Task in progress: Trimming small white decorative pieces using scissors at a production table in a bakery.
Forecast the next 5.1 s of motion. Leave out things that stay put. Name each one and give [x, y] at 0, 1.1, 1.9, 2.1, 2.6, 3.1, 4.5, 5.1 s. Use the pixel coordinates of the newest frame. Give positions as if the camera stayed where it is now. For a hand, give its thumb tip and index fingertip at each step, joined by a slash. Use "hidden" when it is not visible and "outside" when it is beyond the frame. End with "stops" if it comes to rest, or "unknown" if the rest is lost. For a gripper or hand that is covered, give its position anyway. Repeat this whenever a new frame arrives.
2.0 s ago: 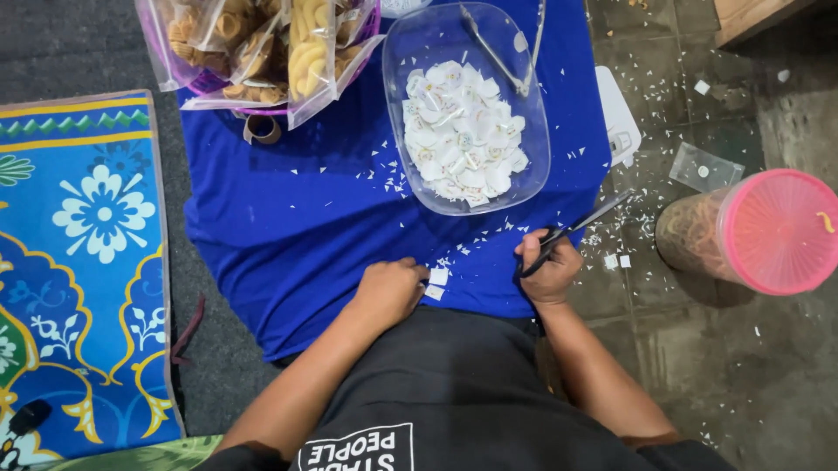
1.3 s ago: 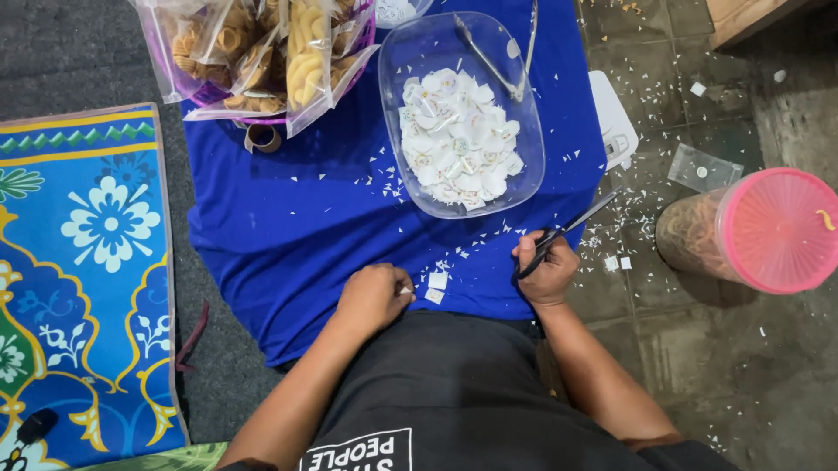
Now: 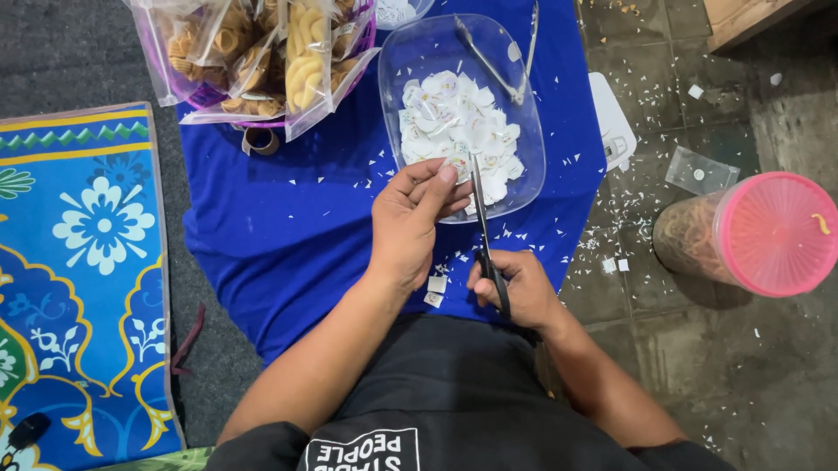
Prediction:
small white decorative piece: [458, 170] [452, 167] [447, 180] [443, 175] [444, 173] [445, 172] [441, 177] [438, 176]
left hand: [451, 171]/[449, 165] [445, 168]/[443, 161] [442, 179]/[445, 163] [443, 181]/[440, 148] [443, 179]/[434, 157] [445, 178]/[435, 160] [442, 181]/[434, 143] [442, 179]/[432, 152]
right hand: [469, 286]/[471, 287] [470, 285]/[481, 290] [476, 292]/[484, 296] [479, 291]/[485, 296] [476, 287]/[488, 294] [476, 286]/[490, 294] [476, 294]/[485, 296] [476, 292]/[481, 292]

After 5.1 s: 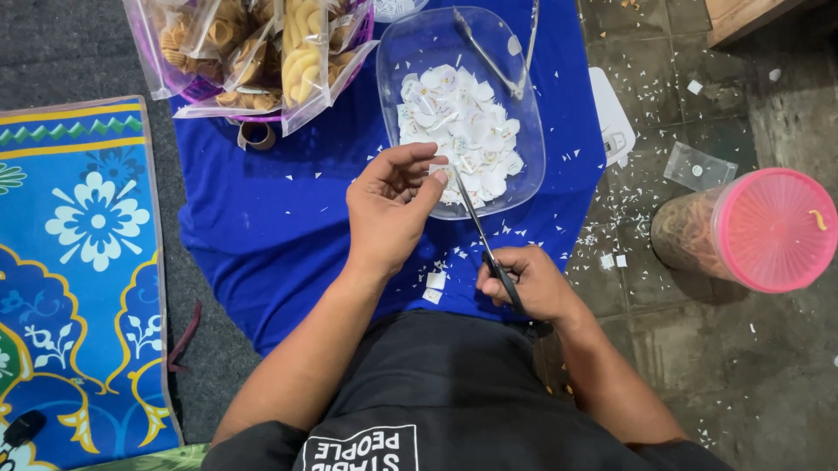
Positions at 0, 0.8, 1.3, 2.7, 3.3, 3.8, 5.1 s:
black-handled scissors: [484, 243] [484, 243] [487, 243] [488, 244] [487, 244] [521, 233] [542, 238]
left hand: [442, 174]/[432, 147] [440, 178]/[428, 143] [439, 169]/[443, 150] [445, 176]/[439, 164] [444, 175]/[438, 160] [437, 157]/[430, 141] [439, 283]/[441, 280]
right hand: [476, 289]/[481, 288] [476, 291]/[486, 292] [475, 284]/[485, 291] [477, 292]/[481, 292] [477, 292]/[482, 291] [487, 260]/[495, 259] [510, 242]/[512, 248]

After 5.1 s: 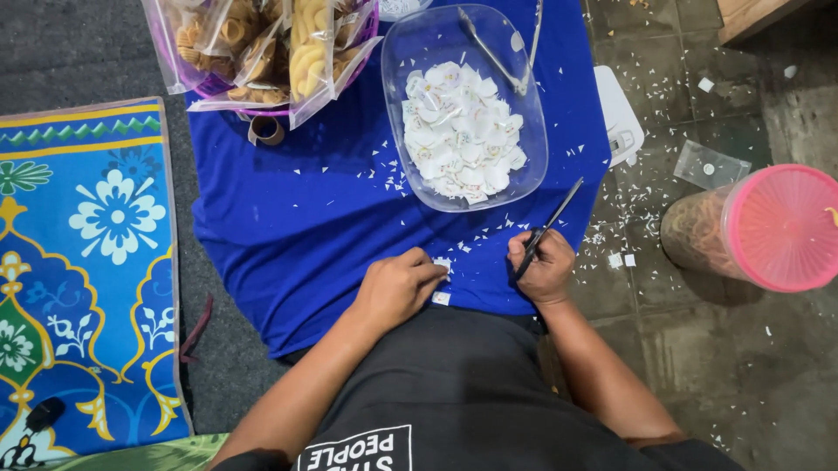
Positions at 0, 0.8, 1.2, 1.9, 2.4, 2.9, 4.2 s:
black-handled scissors: [545, 232] [535, 228] [492, 230] [525, 226] [515, 225] [493, 249] [492, 245]
small white decorative piece: [441, 266] [456, 234] [453, 157] [460, 246] [460, 251] [444, 203] [448, 176]
left hand: [441, 276]/[443, 273] [451, 246]/[440, 212] [449, 161]/[446, 154] [454, 260]/[456, 240] [456, 264]/[457, 246] [450, 208]/[442, 200] [447, 175]/[439, 172]
right hand: [513, 236]/[515, 243] [505, 243]/[510, 242] [481, 275]/[473, 263] [484, 253]/[490, 259] [474, 250]/[478, 248] [479, 305]/[489, 287] [476, 296]/[486, 293]

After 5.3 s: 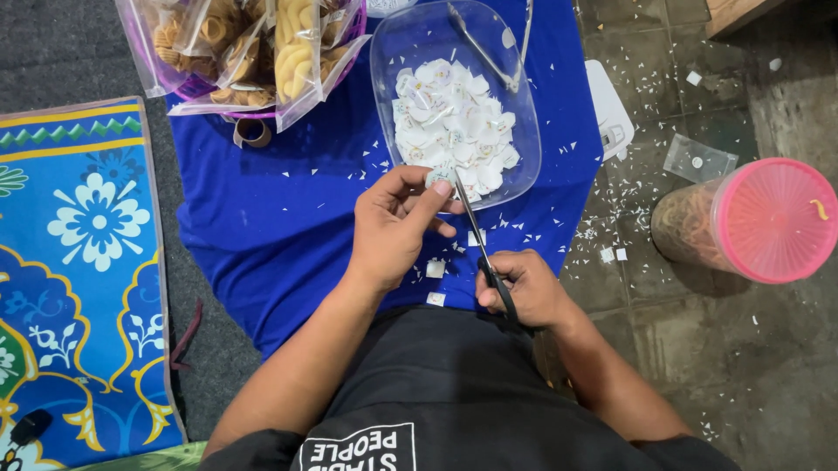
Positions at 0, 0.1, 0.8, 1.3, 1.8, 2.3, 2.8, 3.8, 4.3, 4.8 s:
left hand: [444, 184]/[444, 184] [444, 184]/[444, 184] [435, 184]/[434, 177] [444, 181]/[438, 178] [442, 178]/[436, 175] [437, 178]/[427, 166] [429, 179]/[414, 162] [434, 176]/[424, 175] [434, 174]/[423, 157] [433, 172]/[432, 166]
right hand: [472, 305]/[480, 300] [473, 307]/[481, 301] [470, 295]/[482, 295] [469, 304]/[474, 298] [457, 292]/[467, 295] [452, 291]/[463, 294] [464, 290]/[473, 286] [463, 303]/[466, 294] [461, 294]/[470, 294] [464, 289]/[471, 290]

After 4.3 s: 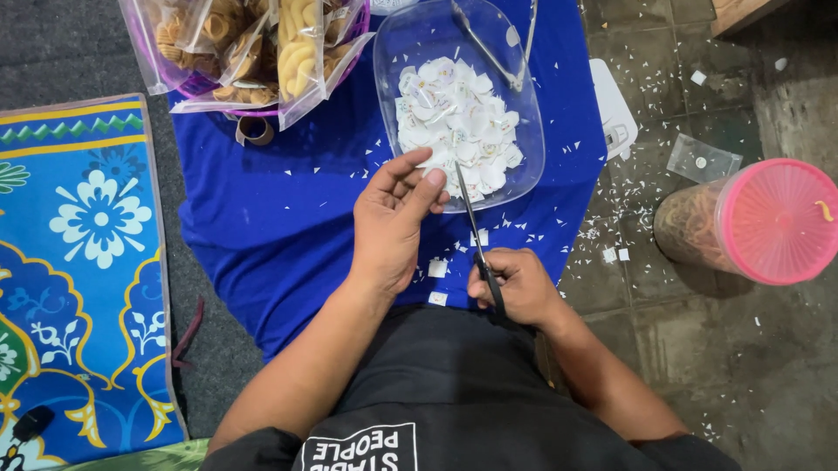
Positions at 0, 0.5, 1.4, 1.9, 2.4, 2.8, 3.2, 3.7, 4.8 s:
black-handled scissors: [478, 243] [483, 237] [585, 241] [562, 233] [565, 234] [563, 233] [562, 254] [526, 220] [509, 220]
small white decorative piece: [437, 268] [437, 268] [437, 268] [442, 272] [441, 267] [443, 280] [443, 278] [431, 150] [465, 136]
left hand: [437, 173]/[427, 156] [437, 171]/[435, 165] [407, 175]/[401, 171] [437, 286]/[439, 273] [438, 277]/[433, 272] [438, 284]/[436, 282] [447, 278]/[454, 272] [427, 163]/[441, 149] [460, 139]/[454, 132]
right hand: [463, 294]/[472, 294] [467, 289]/[473, 290] [555, 232]/[538, 247] [529, 231]/[528, 241] [531, 232]/[529, 243] [529, 229]/[529, 240] [513, 246]/[512, 258] [485, 244]/[496, 258] [485, 243]/[491, 255]

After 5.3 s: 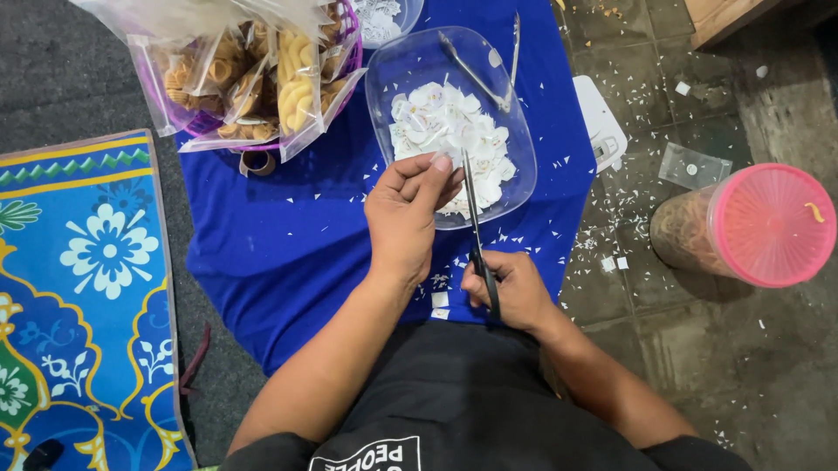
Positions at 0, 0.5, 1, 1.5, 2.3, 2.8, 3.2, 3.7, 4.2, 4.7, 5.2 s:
black-handled scissors: [477, 239] [480, 245] [492, 252] stops
small white decorative piece: [449, 157] [458, 158] [457, 178] [458, 179] [455, 187] [455, 181] stops
left hand: [445, 162]/[440, 158] [453, 163]/[445, 161] [451, 181]/[446, 165] [452, 183]/[442, 169] [455, 188]/[443, 163] [452, 184]/[439, 171] [454, 183]/[452, 161] [457, 183]/[450, 166] [449, 181]/[443, 167] [454, 183]/[443, 173] [460, 181]/[449, 168]
right hand: [454, 279]/[463, 286] [460, 276]/[472, 291] [484, 298]/[493, 303] [479, 300]/[489, 304] [481, 303]/[490, 304] [480, 295]/[491, 303] [481, 292]/[490, 301] [482, 294]/[490, 303] [484, 303]/[491, 306] [479, 300]/[489, 303] [479, 296]/[490, 302]

